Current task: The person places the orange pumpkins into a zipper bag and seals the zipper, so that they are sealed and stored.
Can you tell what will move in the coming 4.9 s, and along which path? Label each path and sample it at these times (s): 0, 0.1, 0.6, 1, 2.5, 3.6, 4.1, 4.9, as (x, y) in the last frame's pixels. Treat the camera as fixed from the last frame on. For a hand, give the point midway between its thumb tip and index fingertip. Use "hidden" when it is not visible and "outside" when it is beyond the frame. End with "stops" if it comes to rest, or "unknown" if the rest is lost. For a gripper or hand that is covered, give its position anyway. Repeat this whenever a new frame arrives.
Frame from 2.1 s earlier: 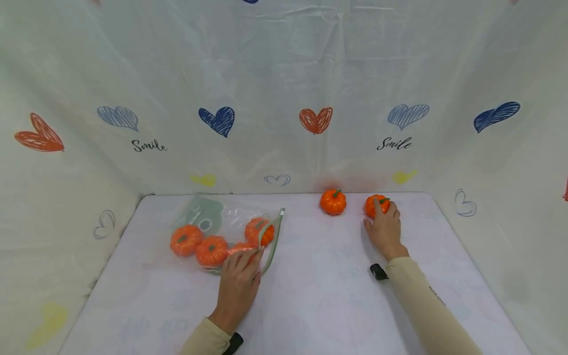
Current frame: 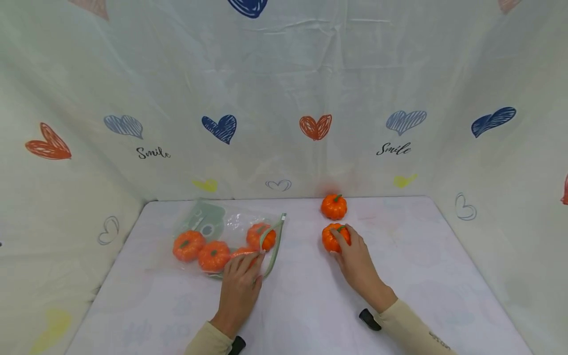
small orange pumpkin: (335, 237) (328, 241) (299, 248) (284, 250) (276, 246) (262, 234) stops
right hand: (330, 245) (323, 248) (293, 257) (278, 260) (278, 251) (285, 236) (323, 214) (326, 208)

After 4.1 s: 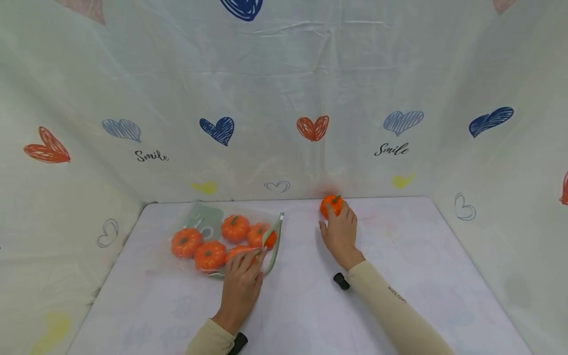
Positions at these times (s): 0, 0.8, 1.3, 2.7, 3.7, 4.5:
small orange pumpkin: (332, 206) (331, 205) (331, 206) (302, 236) (284, 248) (274, 247)
right hand: (322, 215) (325, 209) (324, 210) (297, 244) (277, 256) (265, 256)

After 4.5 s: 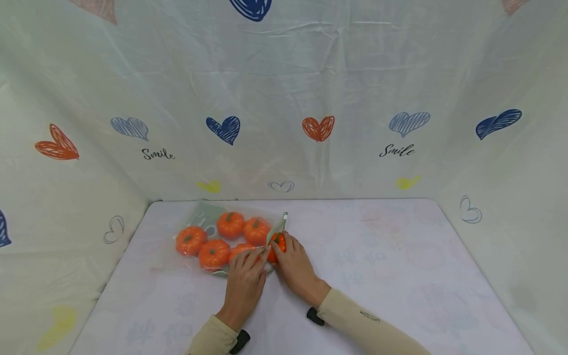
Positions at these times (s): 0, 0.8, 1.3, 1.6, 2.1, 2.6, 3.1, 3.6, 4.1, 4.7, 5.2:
small orange pumpkin: (278, 247) (274, 244) (273, 246) (272, 243) (267, 236) stops
left hand: (264, 263) (265, 262) (263, 262) (263, 262) (264, 264) (265, 264) (267, 273) (271, 271) (274, 229) (279, 211) (281, 216)
right hand: (269, 255) (267, 254) (281, 252) (278, 249) (273, 242) (274, 240) (281, 241) (289, 237) (291, 228) (289, 223) (291, 222)

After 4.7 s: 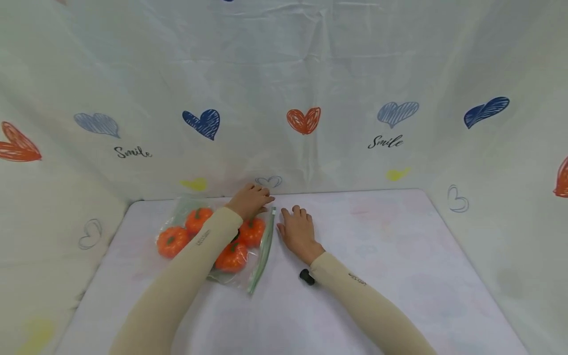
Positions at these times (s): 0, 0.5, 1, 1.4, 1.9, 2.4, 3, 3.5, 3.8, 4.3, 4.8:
left hand: (267, 207) (269, 213) (267, 211) (267, 210) (266, 211) (265, 208) (259, 205) (256, 201) (252, 198) stops
right hand: (277, 219) (279, 219) (274, 217) (270, 215) (266, 215) (265, 222) (262, 239) (265, 254) (266, 269) (270, 289) (274, 293)

